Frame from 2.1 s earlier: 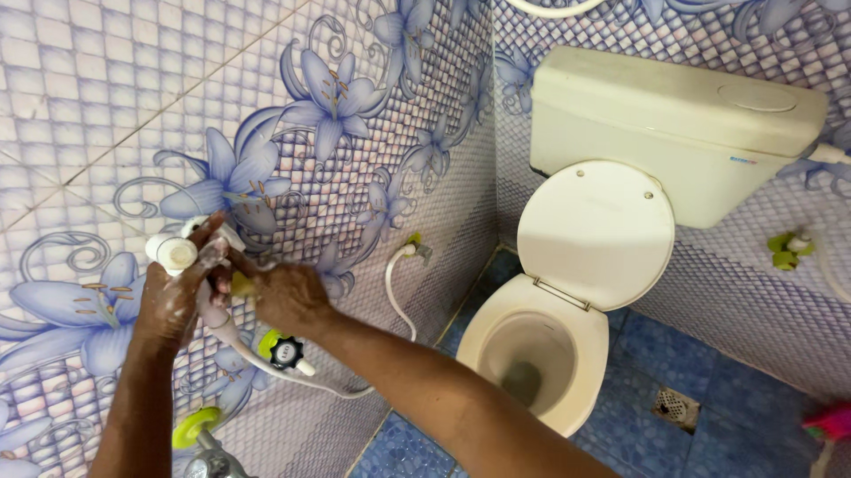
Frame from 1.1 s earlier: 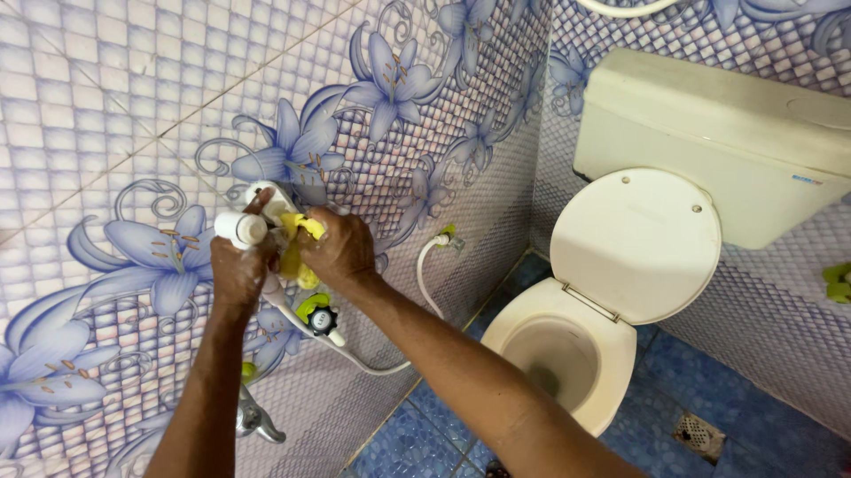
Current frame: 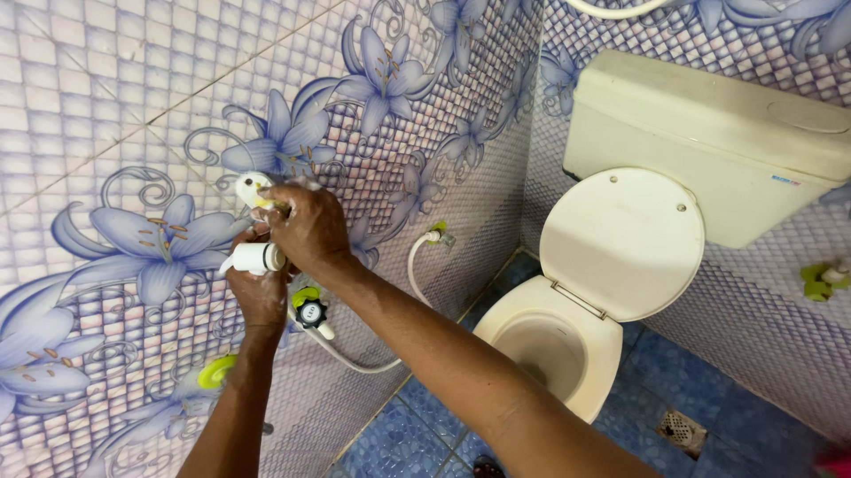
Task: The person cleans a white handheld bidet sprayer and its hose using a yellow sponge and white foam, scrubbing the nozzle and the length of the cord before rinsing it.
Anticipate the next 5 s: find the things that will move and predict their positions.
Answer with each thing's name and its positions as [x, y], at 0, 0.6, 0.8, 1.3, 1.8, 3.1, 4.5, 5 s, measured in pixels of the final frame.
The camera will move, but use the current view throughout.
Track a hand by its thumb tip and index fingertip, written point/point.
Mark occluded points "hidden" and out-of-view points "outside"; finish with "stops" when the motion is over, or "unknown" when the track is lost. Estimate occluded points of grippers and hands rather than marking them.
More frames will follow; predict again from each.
white bidet sprayer with hose: [253, 259] [241, 248] [238, 240] [244, 249] [243, 257] [212, 213] [210, 179] [146, 88]
yellow sponge cloth: [269, 202] [261, 207] [273, 232] [300, 286] [304, 246] [284, 188] [294, 194] [203, 124]
left hand: [281, 247]/[269, 229] [273, 235]/[270, 232] [270, 244]/[271, 236] [275, 250]/[273, 239] [270, 248]/[269, 233] [245, 211]/[245, 214] [248, 172]/[245, 150] [202, 82]/[199, 48]
right hand: [271, 212]/[269, 193] [270, 218]/[261, 196] [265, 214]/[266, 206] [274, 239]/[268, 213] [314, 228]/[321, 182] [285, 189]/[284, 192] [297, 195]/[291, 195] [231, 173]/[218, 134]

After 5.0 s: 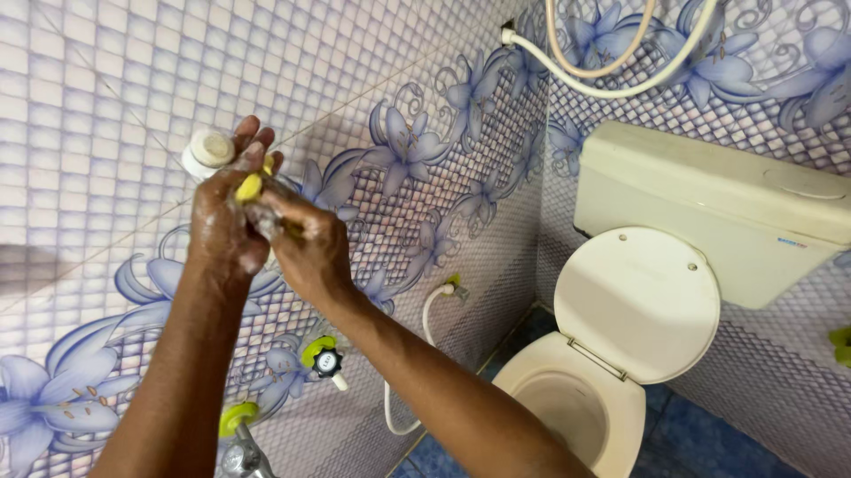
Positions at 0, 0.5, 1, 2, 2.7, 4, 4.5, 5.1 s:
white bidet sprayer with hose: [210, 157] [221, 149] [266, 126] [255, 83] [283, 128] [282, 26] [278, 31] [284, 61]
yellow sponge cloth: [251, 185] [276, 214] [314, 196] [376, 165] [322, 204] [343, 241] [349, 232] [342, 249]
left hand: [255, 152]/[255, 124] [230, 85]/[234, 71] [279, 63]/[284, 65] [277, 91]/[292, 87] [259, 38]/[277, 71] [289, 18]/[313, 68] [312, 34]/[315, 78] [312, 65]/[320, 93]
right hand: [270, 225]/[262, 193] [277, 227]/[274, 197] [287, 215]/[309, 179] [366, 168]/[354, 159] [315, 202]/[325, 179] [344, 203]/[316, 201] [321, 193]/[310, 198] [326, 209]/[305, 213]

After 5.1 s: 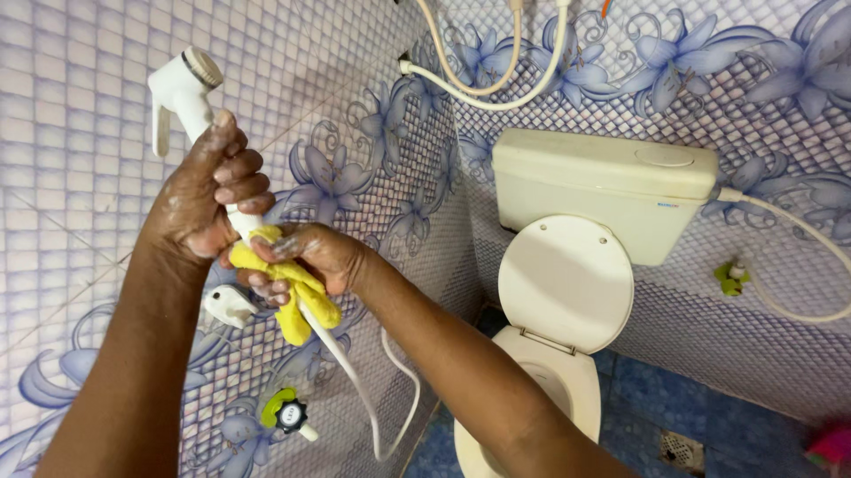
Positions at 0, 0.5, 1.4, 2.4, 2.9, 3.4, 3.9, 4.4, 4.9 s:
white bidet sprayer with hose: [195, 117] [219, 120] [161, 138] [222, 131] [302, 139] [283, 130] [307, 80] [306, 90] [335, 143]
yellow sponge cloth: [287, 285] [289, 291] [269, 253] [271, 295] [285, 267] [285, 276] [282, 289] [286, 277] [289, 282]
left hand: [225, 117]/[238, 141] [240, 123]/[250, 144] [190, 123]/[211, 135] [260, 134]/[265, 158] [274, 221]/[250, 188] [284, 242]/[277, 232] [252, 240]/[283, 247] [254, 218]/[287, 233] [266, 218]/[298, 251]
right hand: [264, 249]/[242, 259] [257, 249]/[240, 264] [275, 275]/[265, 237] [258, 267]/[260, 224] [287, 205]/[266, 194] [261, 165]/[256, 157] [267, 111]/[254, 116] [271, 125]/[254, 122] [302, 137]/[293, 150]

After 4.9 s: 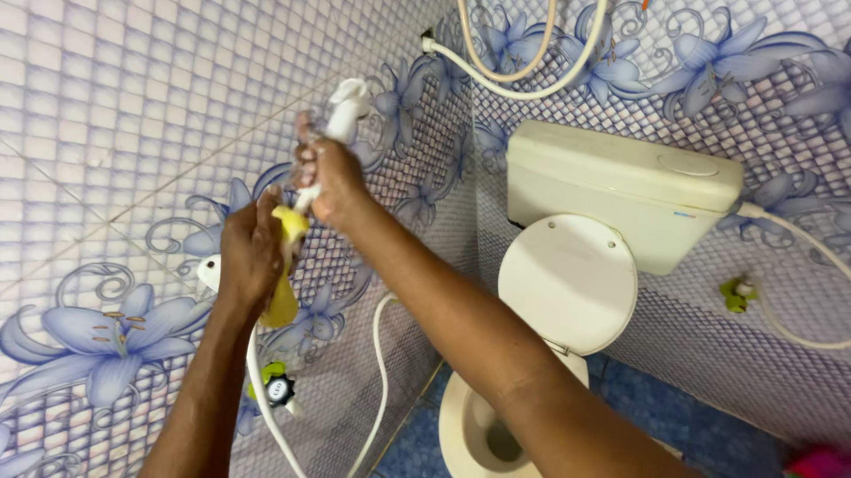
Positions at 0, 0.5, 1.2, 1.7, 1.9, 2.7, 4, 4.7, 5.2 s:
white bidet sprayer with hose: [342, 122] [344, 153] [368, 159] [419, 184] [440, 181] [438, 228] [407, 233] [424, 313] [340, 251]
yellow sponge cloth: [283, 263] [268, 254] [308, 325] [316, 324] [310, 276] [289, 318] [310, 313] [325, 284] [363, 295]
left hand: [264, 194]/[294, 231] [250, 181]/[267, 223] [281, 260]/[309, 287] [290, 249]/[317, 284] [289, 203]/[304, 239] [272, 239]/[298, 280] [299, 251]/[319, 284] [331, 275]/[288, 250] [305, 285]/[304, 281]
right hand: [307, 113]/[297, 126] [289, 142]/[280, 149] [321, 167]/[309, 183] [354, 147]/[340, 157] [336, 154]/[322, 171] [357, 148]/[348, 157] [355, 191]/[350, 196] [344, 249]/[328, 245] [376, 257]/[372, 252]

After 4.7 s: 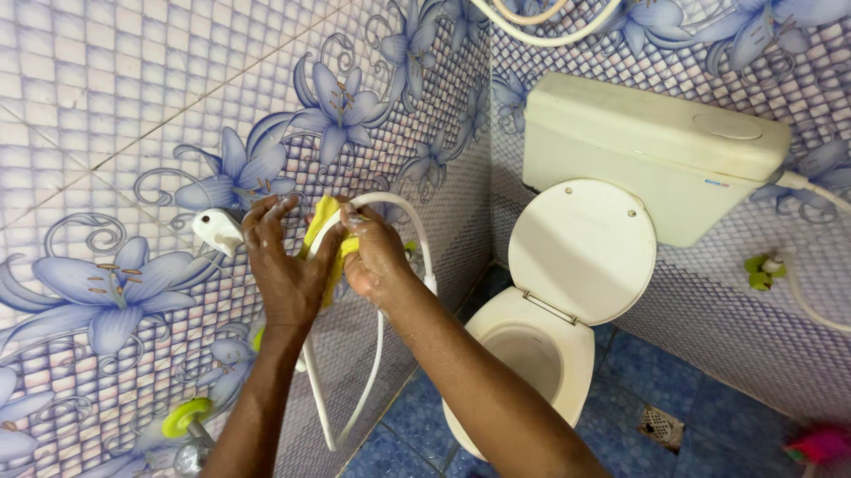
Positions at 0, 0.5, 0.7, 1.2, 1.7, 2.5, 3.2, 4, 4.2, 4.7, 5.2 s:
white bidet sprayer with hose: [428, 276] [343, 209] [442, 307] [395, 355] [414, 292] [403, 310] [265, 313] [433, 298] [427, 317] [383, 242] [429, 301]
yellow sponge cloth: [327, 242] [366, 255] [409, 188] [330, 189] [302, 193] [308, 199] [297, 182] [307, 181] [291, 191] [309, 158] [305, 169]
left hand: [332, 233]/[286, 205] [305, 243]/[304, 238] [302, 218]/[316, 226] [282, 194]/[309, 223] [233, 163]/[302, 187] [243, 170]/[318, 212] [226, 145]/[286, 216] [220, 158]/[300, 215] [219, 150]/[295, 208] [213, 153]/[309, 191] [209, 156]/[309, 185]
right hand: [347, 206]/[331, 201] [380, 216]/[377, 211] [406, 179]/[406, 171] [329, 183]/[316, 170] [296, 210]/[291, 186] [294, 199]/[299, 189] [300, 198]/[287, 180] [296, 197]/[288, 181] [284, 211]/[277, 189] [308, 166]/[302, 166] [292, 204]/[286, 179]

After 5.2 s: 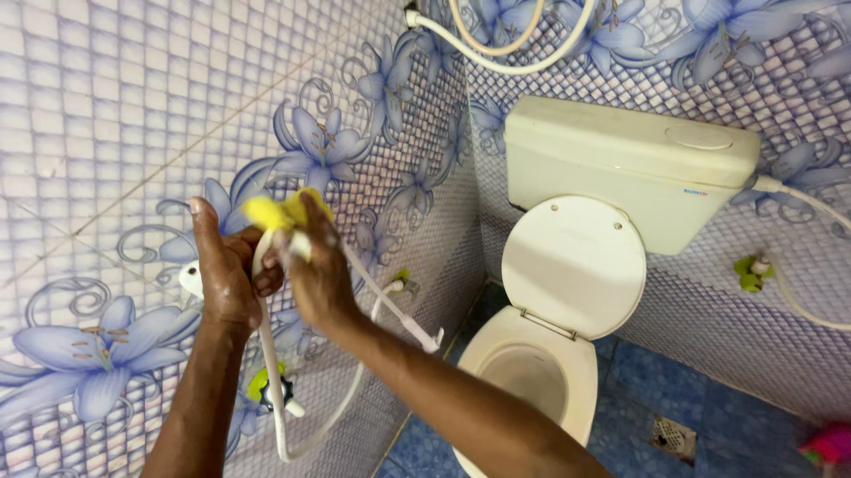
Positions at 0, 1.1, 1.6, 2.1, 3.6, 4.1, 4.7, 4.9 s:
white bidet sprayer with hose: [418, 332] [254, 346] [408, 348] [306, 222] [453, 309] [394, 355] [428, 317] [434, 305]
yellow sponge cloth: [286, 214] [283, 205] [348, 252] [291, 222] [366, 196] [383, 142] [277, 202] [294, 194]
left hand: [190, 209]/[292, 227] [237, 233]/[256, 236] [220, 226]/[233, 234] [270, 255]/[282, 237] [260, 217]/[281, 216] [222, 180]/[305, 199] [204, 180]/[283, 190] [220, 178]/[288, 181]
right hand: [274, 249]/[268, 223] [295, 216]/[298, 205] [383, 256]/[369, 253] [340, 212]/[313, 216] [361, 200]/[365, 180] [350, 168]/[348, 165] [259, 243]/[264, 225] [271, 237]/[267, 217]

